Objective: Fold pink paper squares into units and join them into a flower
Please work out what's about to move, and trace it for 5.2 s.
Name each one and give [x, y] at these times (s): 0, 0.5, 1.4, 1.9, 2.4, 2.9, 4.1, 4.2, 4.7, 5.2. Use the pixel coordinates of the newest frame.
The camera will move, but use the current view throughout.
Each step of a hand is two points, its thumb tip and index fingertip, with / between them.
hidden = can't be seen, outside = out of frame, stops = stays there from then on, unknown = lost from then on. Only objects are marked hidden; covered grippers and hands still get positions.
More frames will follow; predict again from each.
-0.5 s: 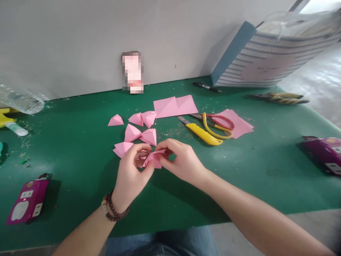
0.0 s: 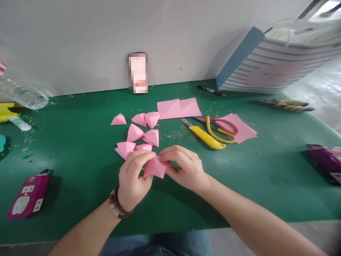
pink nested origami piece: [156, 167] [158, 167] [156, 166] [157, 166] [157, 168] [158, 169] [161, 173] [161, 173] [161, 177] [159, 169]
left hand: [145, 163]/[155, 155] [147, 162]/[159, 163] [154, 157]/[153, 159] [153, 158]/[153, 160] [154, 159]/[152, 163] [156, 161]/[153, 164] [159, 165]/[158, 166] [160, 167]/[162, 165] [159, 169]/[162, 168] [157, 161]/[159, 162]
right hand: [165, 158]/[161, 161] [166, 158]/[162, 162] [162, 157]/[164, 155] [159, 159]/[159, 157] [163, 158]/[162, 164] [165, 159]/[170, 166] [167, 163]/[178, 168] [168, 164]/[177, 169] [169, 168]/[178, 171] [164, 156]/[172, 166]

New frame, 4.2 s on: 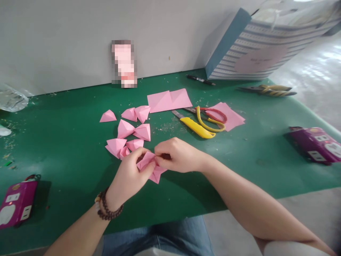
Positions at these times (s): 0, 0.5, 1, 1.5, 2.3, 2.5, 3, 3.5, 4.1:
pink nested origami piece: [153, 167] [152, 171] [151, 164] [149, 161] [152, 169] [148, 162] [148, 163] [148, 160] [149, 163]
left hand: [152, 161]/[153, 160] [151, 163]/[154, 163] [148, 156]/[150, 157] [151, 157]/[153, 150] [151, 161]/[151, 164] [146, 155]/[143, 158] [144, 156]/[143, 156] [145, 153]/[145, 147] [146, 153]/[148, 155]
right hand: [160, 158]/[168, 162] [160, 161]/[169, 164] [154, 150]/[163, 159] [160, 155]/[165, 159] [158, 160]/[166, 164] [160, 143]/[160, 155] [154, 155]/[156, 159] [157, 153]/[162, 160] [154, 143]/[156, 157]

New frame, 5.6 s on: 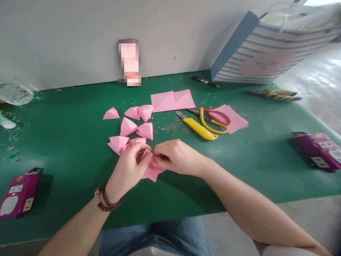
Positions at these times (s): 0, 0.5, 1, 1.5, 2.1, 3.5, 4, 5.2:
pink nested origami piece: [153, 167] [153, 163] [154, 156] [154, 158] [153, 165] [152, 154] [152, 160] [152, 162]
left hand: [151, 153]/[152, 153] [155, 157]/[156, 153] [145, 161]/[144, 164] [148, 157]/[144, 165] [152, 155]/[154, 160] [145, 151]/[143, 149] [149, 150]/[151, 152] [150, 151]/[153, 153]
right hand: [158, 156]/[163, 163] [158, 155]/[161, 160] [164, 152]/[168, 158] [157, 153]/[165, 161] [158, 157]/[161, 164] [161, 152]/[162, 151] [158, 148]/[154, 152] [158, 152]/[158, 156]

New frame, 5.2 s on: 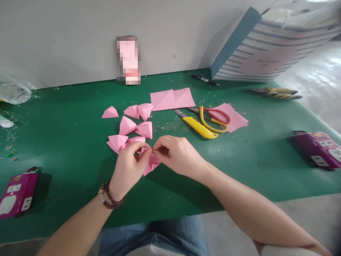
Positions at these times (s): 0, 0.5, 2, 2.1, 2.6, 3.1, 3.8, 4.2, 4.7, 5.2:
pink nested origami piece: [151, 161] [152, 153] [152, 153] [152, 153] [151, 153] [152, 153] [151, 150] [152, 149] [153, 156] [143, 179]
left hand: [150, 150]/[152, 152] [152, 147]/[153, 141] [145, 149]/[142, 164] [146, 148]/[143, 163] [145, 149]/[141, 163] [146, 149]/[150, 154] [150, 153]/[154, 138] [157, 162]/[149, 135] [145, 155]/[150, 160] [135, 179]/[138, 184]
right hand: [158, 151]/[158, 155] [160, 149]/[160, 152] [159, 149]/[169, 155] [160, 148]/[168, 155] [160, 148]/[169, 155] [158, 150]/[171, 155] [158, 145]/[171, 157] [164, 144]/[162, 149] [157, 155]/[169, 158] [147, 174]/[158, 177]

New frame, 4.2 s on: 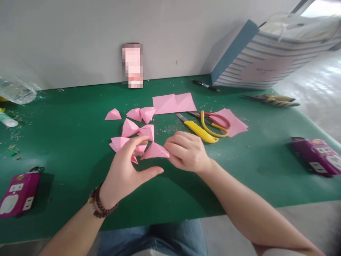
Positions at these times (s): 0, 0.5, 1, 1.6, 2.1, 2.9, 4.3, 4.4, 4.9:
pink nested origami piece: [155, 151] [157, 159] [147, 182] [143, 181] [159, 163] [169, 148] stops
pink folded paper unit: [128, 149] [128, 149] [128, 149] [128, 149] [128, 149] [137, 156] [104, 136] [109, 136] [131, 142]
pink folded paper unit: [141, 146] [141, 146] [141, 146] [141, 146] [141, 146] [141, 146] [137, 147] [137, 145] [155, 143]
left hand: [160, 165]/[152, 138] [148, 158]/[154, 162] [137, 180]/[140, 186] [133, 188]/[128, 192] [137, 174]/[131, 187] [130, 163]/[131, 166] [112, 142]/[111, 135] [117, 143]/[118, 130] [139, 143]/[137, 137]
right hand: [167, 147]/[165, 152] [160, 157]/[171, 160] [149, 176]/[159, 179] [156, 175]/[154, 170] [162, 163]/[163, 160] [154, 159]/[148, 156] [148, 148]/[138, 143] [141, 148]/[131, 146] [164, 138]/[152, 138]

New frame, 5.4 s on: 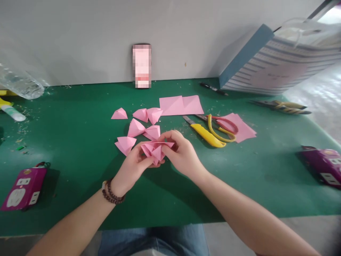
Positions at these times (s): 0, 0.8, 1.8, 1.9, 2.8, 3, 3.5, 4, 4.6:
pink folded paper unit: [150, 150] [149, 148] [151, 152] [151, 153] [149, 159] [149, 158] [149, 158] [153, 155] [148, 155]
pink folded paper unit: [161, 149] [162, 148] [156, 153] [156, 154] [156, 158] [155, 158] [156, 157] [160, 153] [155, 154]
left hand: [158, 155]/[158, 145] [157, 151]/[154, 138] [157, 153]/[157, 149] [156, 154]/[157, 148] [152, 153]/[153, 153] [151, 153]/[153, 153] [152, 155]/[152, 151] [152, 151]/[157, 153] [148, 151]/[150, 158]
right hand: [165, 147]/[159, 143] [162, 143]/[164, 144] [160, 151]/[163, 151] [159, 152]/[165, 152] [157, 157]/[154, 154] [156, 154]/[156, 156] [158, 155]/[156, 153] [162, 150]/[161, 148] [155, 153]/[155, 152]

